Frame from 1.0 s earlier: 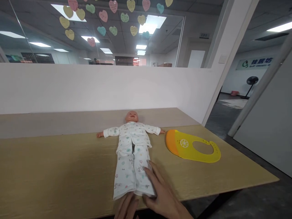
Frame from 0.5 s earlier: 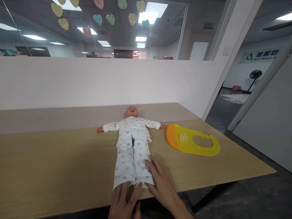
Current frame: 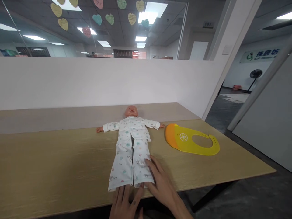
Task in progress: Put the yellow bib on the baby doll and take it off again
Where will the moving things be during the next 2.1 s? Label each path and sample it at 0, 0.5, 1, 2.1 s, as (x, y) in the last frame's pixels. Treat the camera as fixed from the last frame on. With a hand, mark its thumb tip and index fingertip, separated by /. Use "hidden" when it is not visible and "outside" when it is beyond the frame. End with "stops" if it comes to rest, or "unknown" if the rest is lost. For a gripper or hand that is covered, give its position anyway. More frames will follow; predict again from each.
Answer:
left hand: (134, 204)/(143, 187) (137, 200)/(139, 187) (125, 198)/(130, 187) (120, 145)/(120, 143)
right hand: (149, 183)/(145, 161) (153, 186)/(145, 163) (154, 176)/(148, 159) (148, 141)/(149, 138)

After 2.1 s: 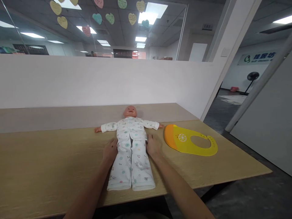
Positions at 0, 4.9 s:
right hand: (146, 142)/(148, 138) (192, 130)/(189, 127)

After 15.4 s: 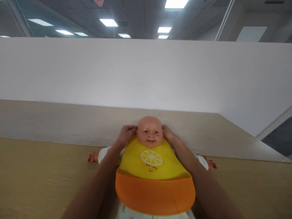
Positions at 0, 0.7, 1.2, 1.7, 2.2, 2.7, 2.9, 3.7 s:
yellow silicone bib with orange pocket: (154, 170) (151, 167) (151, 167) (150, 165) (149, 164) (149, 162) (150, 163) (150, 160)
baby doll in white pajamas: (153, 214) (152, 214) (152, 214) (150, 209) (149, 206) (148, 197) stops
left hand: (137, 132)/(141, 132) (139, 134)/(142, 129) (139, 133)/(140, 127) (137, 134)/(140, 133) (136, 135)/(140, 135) (137, 139)/(137, 135) (136, 143)/(136, 137) (137, 140)/(137, 139)

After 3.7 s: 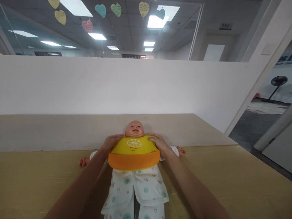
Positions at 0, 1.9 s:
yellow silicone bib with orange pocket: (134, 151) (131, 180)

